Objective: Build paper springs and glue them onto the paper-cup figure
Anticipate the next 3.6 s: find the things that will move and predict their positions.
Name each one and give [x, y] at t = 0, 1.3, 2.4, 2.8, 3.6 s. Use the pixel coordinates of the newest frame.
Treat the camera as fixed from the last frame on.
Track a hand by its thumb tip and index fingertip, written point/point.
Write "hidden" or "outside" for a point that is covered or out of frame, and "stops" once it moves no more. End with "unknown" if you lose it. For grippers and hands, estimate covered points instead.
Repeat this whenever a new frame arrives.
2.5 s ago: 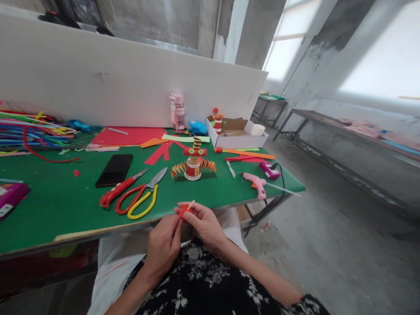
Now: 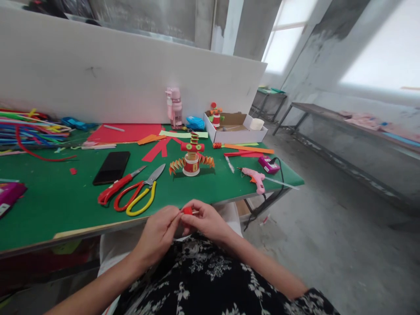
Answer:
red bottle cap: [188, 211] [182, 216] [184, 218] [182, 219] [187, 216]
thin wooden stick: [183, 213] [186, 214] [186, 217] [177, 220] [183, 220]
right hand: [179, 218]/[183, 215] [181, 222]/[181, 213] [177, 230]/[179, 213] [177, 228]/[178, 214] [181, 224]/[182, 220]

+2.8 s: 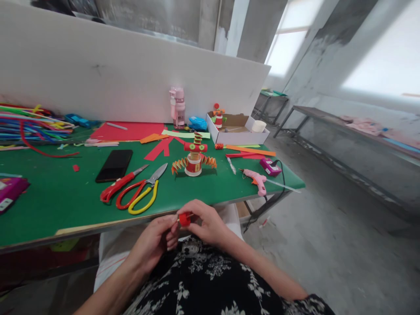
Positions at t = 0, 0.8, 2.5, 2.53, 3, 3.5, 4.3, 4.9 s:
red bottle cap: [184, 220] [189, 216] [204, 191] [201, 189] [207, 188] stops
thin wooden stick: [179, 220] [185, 220] hidden hidden [187, 130] hidden hidden hidden
right hand: [179, 228]/[180, 214] [183, 225]/[184, 220] [202, 196]/[202, 185] [201, 195]/[199, 187] [203, 141]/[200, 137] [200, 140]/[195, 138] [200, 141]/[196, 137] [204, 140]/[203, 133]

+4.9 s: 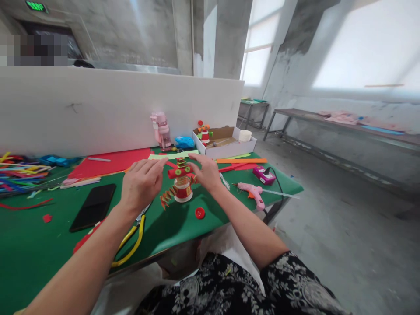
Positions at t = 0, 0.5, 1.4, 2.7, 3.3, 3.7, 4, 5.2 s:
red bottle cap: [200, 213] [200, 213] [200, 213] [200, 213] [200, 210] [196, 222] [195, 228] [176, 224]
left hand: [161, 169]/[168, 158] [166, 221]/[172, 214] [175, 227]/[184, 221] [176, 229]/[184, 222] [177, 229]/[183, 222] [174, 227]/[180, 221] [180, 235]/[183, 224] [180, 228]/[177, 218]
right hand: [188, 162]/[186, 154] [203, 165]/[199, 168] [169, 174]/[177, 155] [208, 202]/[205, 207] [196, 216]/[196, 205] [201, 221]/[193, 218] [199, 223]/[193, 227] [194, 236]/[194, 241]

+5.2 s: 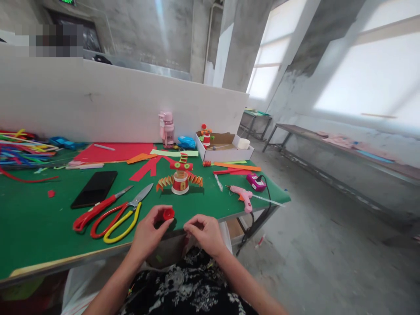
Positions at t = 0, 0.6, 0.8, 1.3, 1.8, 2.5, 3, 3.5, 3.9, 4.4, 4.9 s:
red bottle cap: [169, 214] [167, 212] [166, 212] [163, 208] [160, 208] [164, 227] [166, 239] [183, 208] stops
left hand: [172, 217]/[171, 208] [171, 215]/[168, 208] [170, 215]/[168, 208] [166, 213]/[164, 201] [160, 211]/[163, 200] [161, 228]/[167, 219] [168, 242]/[170, 234] [159, 218]/[161, 209] [155, 217]/[159, 208] [157, 218]/[161, 209] [157, 218]/[162, 210]
right hand: [184, 224]/[183, 229] [194, 211]/[192, 212] [195, 206]/[190, 207] [177, 205]/[175, 203] [171, 205]/[168, 206] [158, 228]/[159, 216] [170, 238]/[166, 230] [179, 216]/[179, 200] stops

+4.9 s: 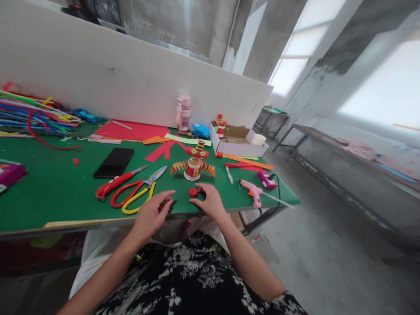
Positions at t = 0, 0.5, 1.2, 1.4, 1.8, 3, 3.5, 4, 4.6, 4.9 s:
red bottle cap: [193, 192] [193, 192] [187, 186] [184, 186] [185, 185] [189, 195] stops
paper-cup figure with spring arms: [194, 164] [194, 164] [194, 164] [194, 164] [194, 164] hidden [195, 137] [175, 98] [188, 98] [186, 99]
pink hot glue gun: [252, 190] [252, 190] [252, 190] [252, 190] [253, 191] [253, 189] [249, 184] [248, 163] [248, 149] [244, 148]
left hand: [171, 200]/[175, 193] [186, 195]/[189, 188] [190, 189]/[188, 184] [190, 187]/[184, 180] [189, 187]/[183, 182] unknown
right hand: [188, 200]/[192, 186] [189, 201]/[193, 188] [211, 175]/[208, 181] [218, 182]/[214, 189] [251, 195]/[255, 199] [250, 193]/[254, 199] [249, 187]/[250, 190] [245, 164]/[224, 162] [243, 157]/[216, 162] [239, 156]/[213, 165]

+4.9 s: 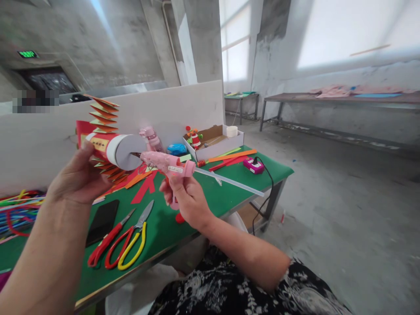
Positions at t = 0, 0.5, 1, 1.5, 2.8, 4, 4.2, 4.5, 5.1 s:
paper-cup figure with spring arms: [108, 144] [109, 145] [108, 145] [110, 147] [112, 149] [117, 153] [116, 152] [117, 154] [126, 163]
pink hot glue gun: [168, 165] [169, 163] [170, 165] [170, 164] [173, 163] [176, 167] [172, 169] [176, 169] [176, 172]
left hand: [101, 137]/[116, 133] [102, 135]/[115, 135] [100, 138]/[115, 134] [101, 137]/[116, 133] [105, 139]/[118, 135] [113, 146]/[123, 141] [113, 145]/[125, 140] [112, 146]/[124, 143] [116, 154]/[133, 151]
right hand: [171, 173]/[164, 188] [173, 171]/[168, 184] [172, 173]/[170, 185] [172, 172]/[171, 184] [175, 169]/[173, 182] [176, 171]/[177, 185] [174, 174]/[174, 188] [177, 172]/[176, 186] [183, 170]/[173, 178]

